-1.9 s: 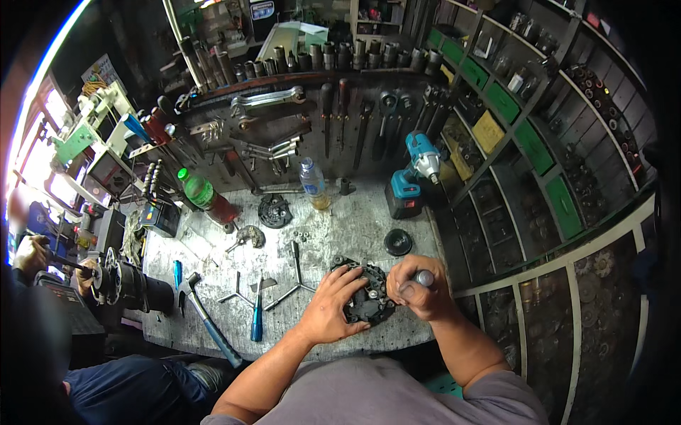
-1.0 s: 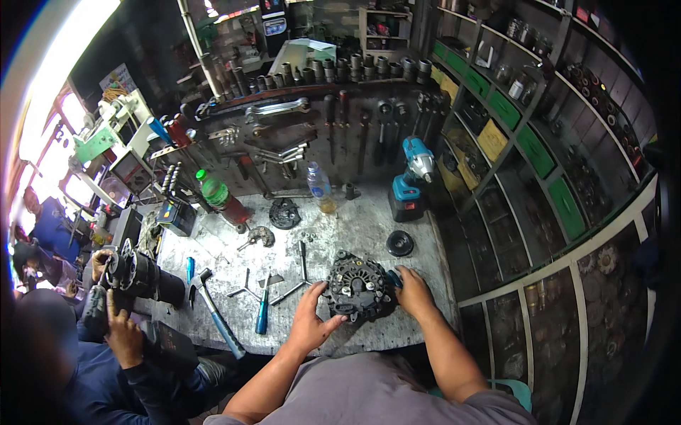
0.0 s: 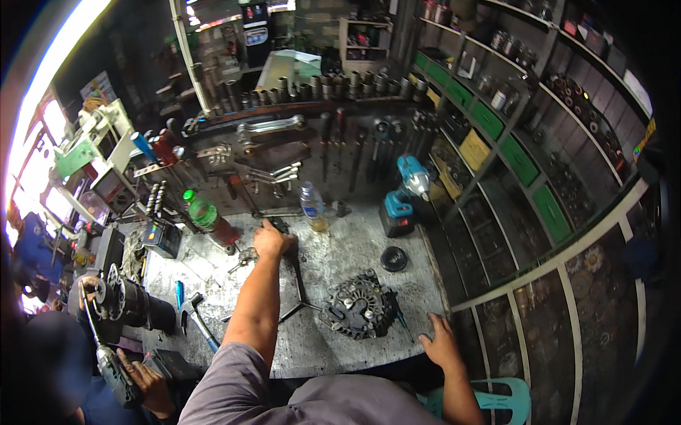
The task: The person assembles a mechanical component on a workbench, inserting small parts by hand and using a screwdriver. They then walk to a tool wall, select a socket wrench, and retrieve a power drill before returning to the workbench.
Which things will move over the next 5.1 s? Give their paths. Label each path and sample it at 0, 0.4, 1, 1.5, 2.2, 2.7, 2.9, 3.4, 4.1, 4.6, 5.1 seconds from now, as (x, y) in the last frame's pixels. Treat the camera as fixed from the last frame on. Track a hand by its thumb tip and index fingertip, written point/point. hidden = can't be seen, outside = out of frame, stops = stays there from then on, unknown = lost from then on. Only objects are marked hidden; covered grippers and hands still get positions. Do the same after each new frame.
round black plastic alternator cover: (277, 227) (284, 259) (366, 303) (363, 306) stops
small silver nut: hidden hidden hidden hidden hidden hidden hidden hidden (290, 284) (269, 368) hidden
left hand: (293, 237)/(266, 226) (293, 281)/(272, 241) (340, 317)/(353, 267) (339, 315)/(345, 286) (354, 318)/(338, 280) (356, 319)/(325, 278) (331, 299)/(315, 274) (294, 260)/(295, 258) (290, 290)/(285, 282) (272, 370)/(267, 366) (345, 304)/(343, 294)
right hand: (422, 337)/(432, 314) (426, 330)/(439, 303) (369, 324)/(384, 292) (370, 332)/(384, 304) (372, 335)/(382, 306) (352, 247)/(355, 270) (396, 257)/(398, 271) (443, 307)/(443, 314) (363, 254)/(360, 244) (312, 256)/(306, 254) (370, 316)/(369, 305)

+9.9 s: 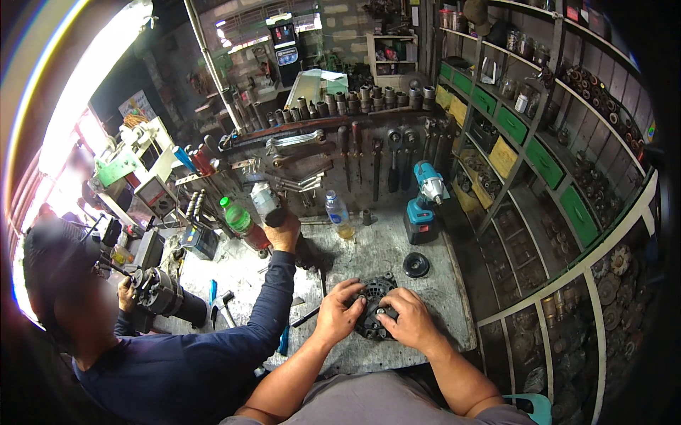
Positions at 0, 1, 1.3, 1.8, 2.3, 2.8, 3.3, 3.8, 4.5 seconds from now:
right hand: (380, 318)/(383, 304) (388, 324)/(395, 310) (391, 318)/(402, 310) (399, 311)/(403, 298) (366, 248)/(357, 241) (381, 253)/(378, 249) (396, 293)/(391, 288) (398, 288)/(396, 284) (416, 312)/(419, 300)

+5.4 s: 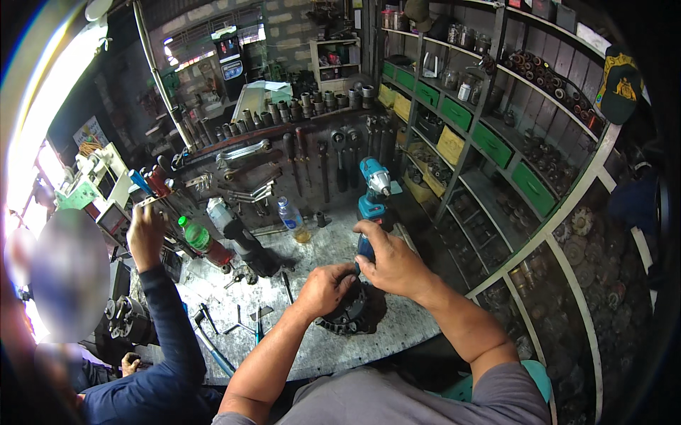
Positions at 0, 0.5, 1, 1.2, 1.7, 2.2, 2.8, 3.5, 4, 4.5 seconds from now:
blue-handled screwdriver: (364, 253) (356, 259) (348, 274) (352, 264) (359, 265) (351, 264) (356, 264) (354, 265) (352, 274) hidden
left hand: (353, 279)/(355, 269) (360, 277)/(351, 259) (365, 272)/(356, 244) (365, 270)/(358, 241) (368, 270)/(359, 238) (365, 270)/(358, 244) (360, 278)/(353, 251) (360, 276)/(355, 258) (355, 282)/(353, 274) (353, 283)/(348, 278)
right hand: (359, 258)/(358, 225) (361, 265)/(348, 234) (350, 265)/(361, 244) (348, 264)/(369, 247) (363, 261)/(367, 240) (348, 267)/(362, 242) (349, 276)/(356, 255) (346, 270)/(359, 250) (352, 267)/(361, 250) (352, 271)/(345, 250)

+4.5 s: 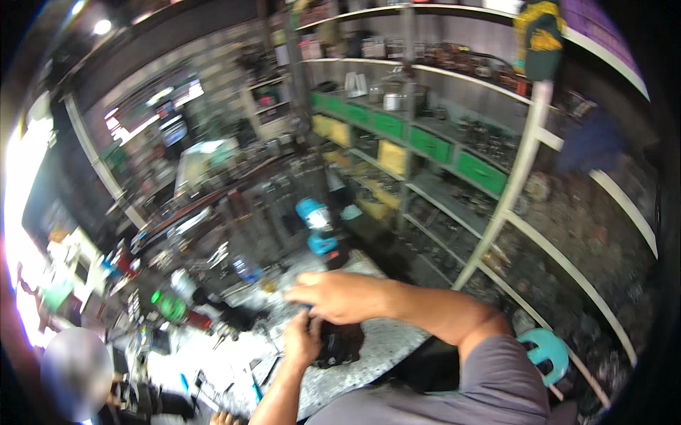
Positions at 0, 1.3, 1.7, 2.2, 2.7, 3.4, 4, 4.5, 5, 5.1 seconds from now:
black alternator: (336, 343) (320, 339) (323, 339) (325, 339) (321, 342) (321, 342) (321, 342) (321, 342) (327, 335) (325, 337)
round black plastic alternator cover: hidden (309, 337) (316, 337) (319, 337) (317, 340) (317, 340) (317, 340) (317, 340) (323, 334) (321, 335)
blue-handled screwdriver: hidden (278, 310) (280, 298) (340, 278) (359, 322) (359, 328) stops
small steel socket: hidden hidden hidden hidden hidden (149, 322) (164, 323) (182, 324) (337, 313) (339, 326)
left hand: (322, 319)/(317, 315) (316, 343)/(295, 307) (329, 362)/(302, 325) (307, 339)/(301, 332) (279, 335)/(265, 321) (156, 318)/(148, 320) (154, 317)/(152, 321) (190, 322)/(187, 327) (326, 352)/(306, 331) (324, 353)/(300, 328)
right hand: (310, 311)/(298, 294) (321, 310)/(308, 293) (316, 305)/(306, 286) (373, 270)/(378, 258) (375, 317)/(373, 310) (395, 326)/(405, 325) (397, 320)/(405, 316) (381, 305)/(380, 293) (329, 324)/(330, 317) (334, 335)/(332, 322)

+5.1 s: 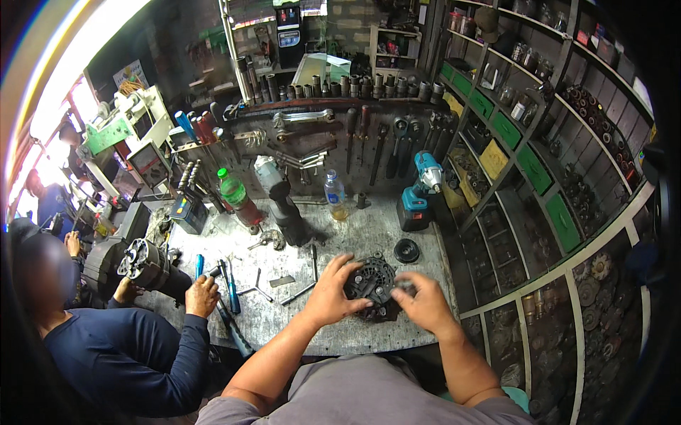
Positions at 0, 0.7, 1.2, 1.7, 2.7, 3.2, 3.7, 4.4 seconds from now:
black alternator: (372, 288) (367, 289) (376, 291) (384, 273) (380, 270) (382, 293) (369, 294) (370, 294)
round black plastic alternator cover: (371, 285) (366, 286) (376, 287) (383, 271) (379, 268) (381, 289) (368, 290) (369, 289)
small steel socket: (402, 285) hidden hidden hidden hidden hidden (393, 296) (390, 298)
left hand: (370, 304)/(361, 269) (362, 306)/(348, 280) (370, 298)/(362, 262) (374, 288)/(372, 250) (373, 285)/(366, 262) (369, 291)/(354, 265) (361, 295)/(343, 267) (357, 288)/(353, 271)
right hand: (394, 291)/(397, 278) (375, 311)/(390, 281) (388, 305)/(396, 284) (386, 300)/(398, 269) (391, 289)/(394, 265) (387, 294)/(391, 275) (381, 298)/(390, 283) (377, 301)/(386, 287)

